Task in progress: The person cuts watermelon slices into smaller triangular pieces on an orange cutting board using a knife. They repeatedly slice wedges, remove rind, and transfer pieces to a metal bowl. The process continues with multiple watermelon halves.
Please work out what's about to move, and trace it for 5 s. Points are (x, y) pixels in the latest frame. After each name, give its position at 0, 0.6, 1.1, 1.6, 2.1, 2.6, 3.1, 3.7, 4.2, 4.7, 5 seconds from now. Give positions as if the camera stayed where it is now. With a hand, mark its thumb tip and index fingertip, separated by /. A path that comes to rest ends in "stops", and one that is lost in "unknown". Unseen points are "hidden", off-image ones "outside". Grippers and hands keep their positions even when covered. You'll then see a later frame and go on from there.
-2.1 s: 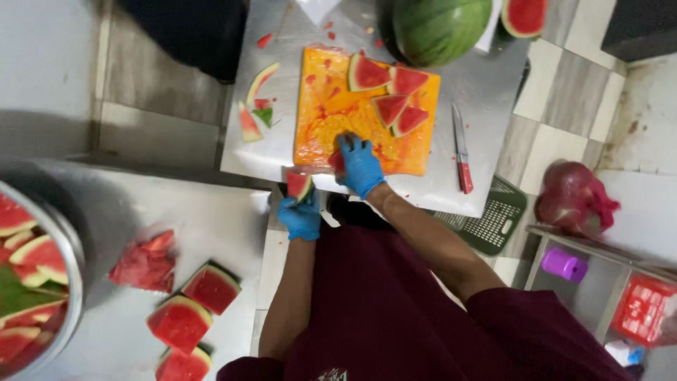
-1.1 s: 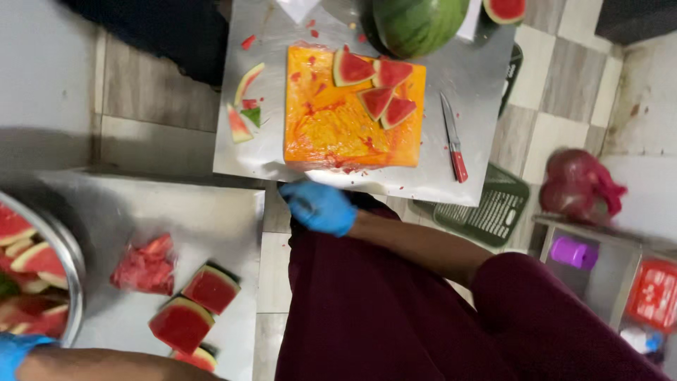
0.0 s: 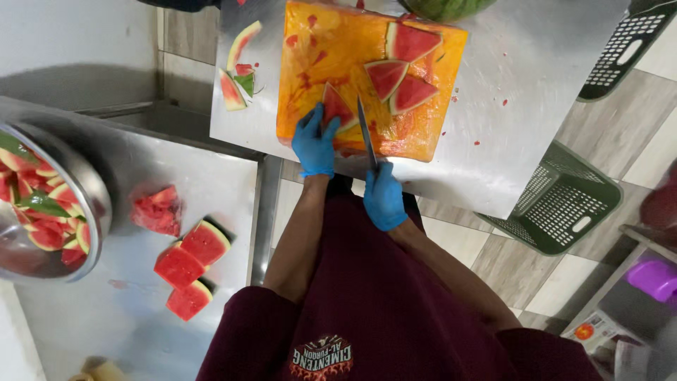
red-handled knife: (366, 138) (354, 119) (352, 115) (345, 105) (480, 172) (491, 137) (479, 140) (484, 152) (490, 150) (486, 149) (479, 150)
triangular watermelon slice: (336, 107) (348, 105) (351, 101) (342, 101) (341, 92) (320, 90) outside outside outside outside outside
small watermelon wedge: hidden hidden hidden hidden (363, 88) (345, 51) hidden hidden hidden hidden hidden
left hand: (340, 121)/(320, 103) (340, 103)/(326, 101) (340, 104)/(328, 103) (349, 115)/(331, 110) (362, 108)/(323, 83) (333, 97)/(314, 73) outside outside outside outside outside
right hand: (368, 171)/(377, 166) (362, 156)/(370, 150) (362, 158)/(369, 151) (339, 147)/(356, 130) (467, 190)/(479, 191) (476, 166)/(497, 160) (466, 175)/(488, 166) (468, 182)/(488, 172) (475, 178)/(495, 167) (469, 178)/(490, 167) (463, 176)/(485, 167)

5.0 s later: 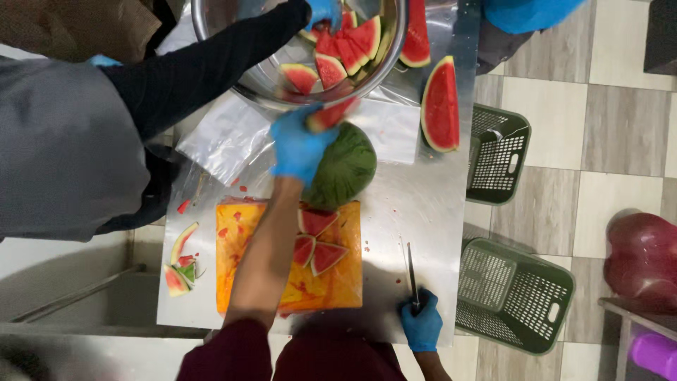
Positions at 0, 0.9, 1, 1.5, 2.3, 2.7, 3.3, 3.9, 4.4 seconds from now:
red-handled knife: (411, 277) (431, 277) (409, 284) (300, 278) (297, 280) (284, 259) (409, 295) (398, 285) (398, 285)
triangular watermelon slice: (303, 251) (317, 246) (313, 253) (287, 265) (293, 268) (284, 264) (305, 248) (241, 263) (241, 310)
left hand: (330, 129)/(314, 108) (315, 269)/(329, 234) (316, 270)/(316, 239) (291, 268)/(283, 253) (286, 260)/(279, 249) (293, 270)/(273, 251) (327, 265)/(290, 235) (236, 273)/(243, 256) (247, 320)/(245, 300)
right hand: (408, 302)/(425, 289) (419, 299)/(426, 300) (399, 310)/(405, 307) (311, 304)/(318, 300) (309, 306)/(317, 305) (292, 278)/(301, 271) (409, 324)/(426, 312) (308, 234)/(303, 214) (299, 299)/(292, 276)

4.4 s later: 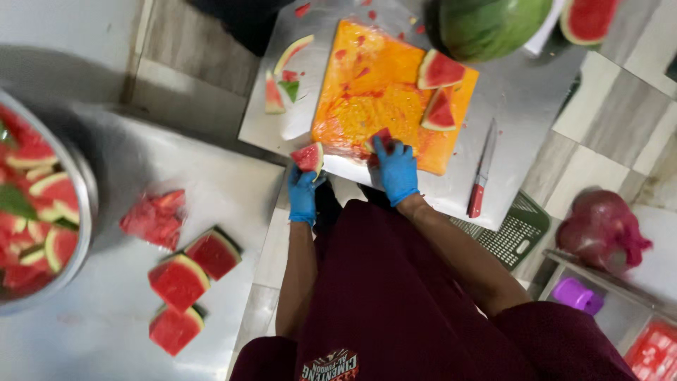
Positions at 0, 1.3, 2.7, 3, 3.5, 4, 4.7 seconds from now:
red-handled knife: (482, 169) (482, 169) (482, 169) (473, 168) (472, 145) (385, 128) (378, 136)
triangular watermelon slice: (308, 158) (333, 127) hidden hidden hidden hidden hidden
triangular watermelon slice: (440, 71) (440, 71) (440, 71) (427, 81) (360, 108) (373, 118) (377, 118)
small watermelon wedge: (381, 139) (365, 131) hidden hidden hidden hidden hidden
left hand: (314, 168)/(310, 151) (338, 136)/(333, 123) unknown
right hand: (371, 162)/(373, 136) (362, 128)/(386, 124) outside (452, 201)/(475, 192) (444, 183)/(446, 181) (375, 169)/(383, 165) (372, 173)/(381, 171)

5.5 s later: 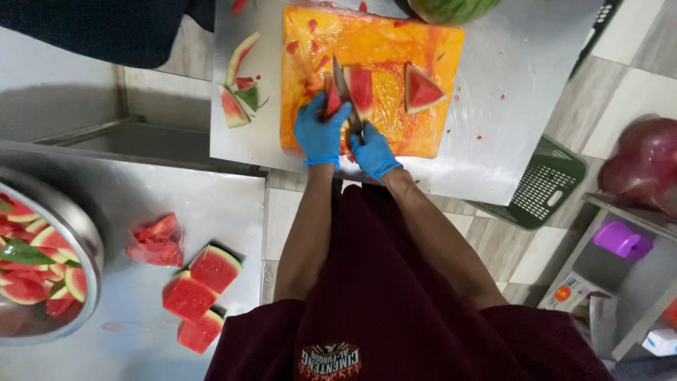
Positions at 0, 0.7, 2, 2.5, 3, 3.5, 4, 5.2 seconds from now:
red-handled knife: (346, 97) (454, 133) (424, 125) (420, 113) (397, 121) (400, 114) (477, 100) (485, 115)
triangular watermelon slice: (421, 90) (416, 114) (424, 107) (422, 103) (393, 114) (404, 122) (353, 133) outside
left hand: (351, 106)/(321, 90) (403, 113)/(434, 85) (415, 100)/(402, 104) (412, 102)/(399, 105) (401, 117)/(371, 109) (412, 131)/(385, 123) (350, 140)/(348, 128) (354, 84)/(304, 44)
right hand: (352, 132)/(362, 125) (440, 166)/(447, 158) (412, 164)/(422, 162) (407, 150)/(419, 145) (401, 151)/(408, 140) (407, 158)/(417, 146) (454, 136)/(484, 110) outside

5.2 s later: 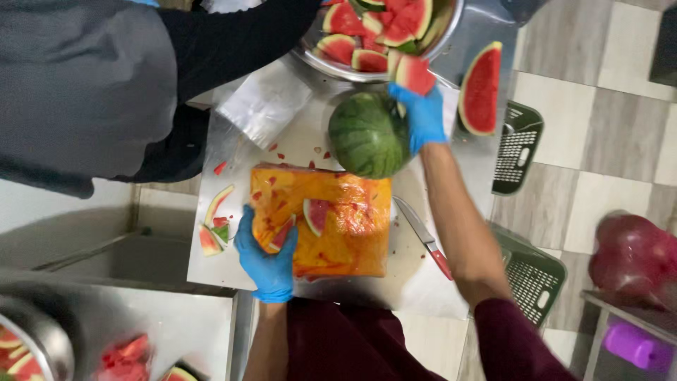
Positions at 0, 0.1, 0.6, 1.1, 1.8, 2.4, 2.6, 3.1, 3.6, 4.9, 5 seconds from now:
triangular watermelon slice: (281, 235) (281, 235) (286, 241) (276, 242) (265, 200) (321, 119) (368, 43) hidden hidden hidden hidden
triangular watermelon slice: (411, 73) (401, 42) hidden hidden hidden hidden hidden hidden hidden hidden hidden
small watermelon wedge: (316, 215) (316, 215) (318, 216) (329, 198) (311, 200) (326, 220) (356, 239) hidden hidden hidden hidden
thick watermelon chunk: outside outside outside outside outside outside outside outside outside (278, 315) (311, 294)
left hand: (300, 230)/(259, 207) (294, 245)/(235, 222) (294, 250)/(278, 235) (286, 255)/(281, 247) (277, 206)/(261, 201) (325, 134)/(305, 115) (362, 42)/(358, 29) (288, 233)/(279, 218) outside (291, 334)/(278, 297) (315, 315)/(305, 277)
right hand: (393, 90)/(402, 77) (383, 57)/(409, 25) (327, 230)/(301, 199) (319, 211)/(309, 199) (309, 222)/(332, 182) (329, 233)/(336, 206) (371, 234)/(370, 229) (402, 22)/(412, 23) (413, 219)/(427, 202) (319, 314)/(318, 305) (387, 312)/(388, 301)

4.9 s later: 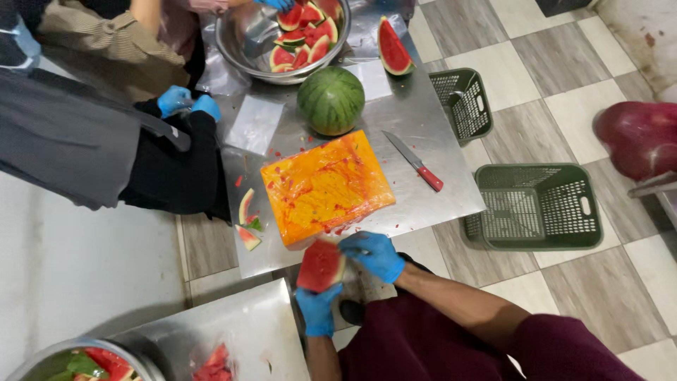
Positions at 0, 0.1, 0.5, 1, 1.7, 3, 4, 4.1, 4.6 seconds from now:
red-handled knife: (414, 161) (414, 161) (414, 161) (365, 191) (357, 207) (349, 205) (343, 205) (343, 199) (347, 212)
thick watermelon chunk: (320, 266) (339, 239) (327, 201) (331, 204) (333, 211) (326, 212) stops
left hand: (341, 286)/(318, 261) (353, 261)/(333, 238) (337, 218)/(308, 192) (343, 228)/(312, 202) (351, 233)/(317, 212) (346, 231)/(313, 211) (343, 230)/(307, 212) stops
right hand: (353, 253)/(349, 247) (411, 235)/(407, 225) (438, 197)/(447, 178) (392, 214)/(393, 206) (380, 224)/(385, 218) (379, 223)/(382, 217) (362, 217)/(363, 208) (367, 215)/(368, 208) (375, 231)/(381, 224)

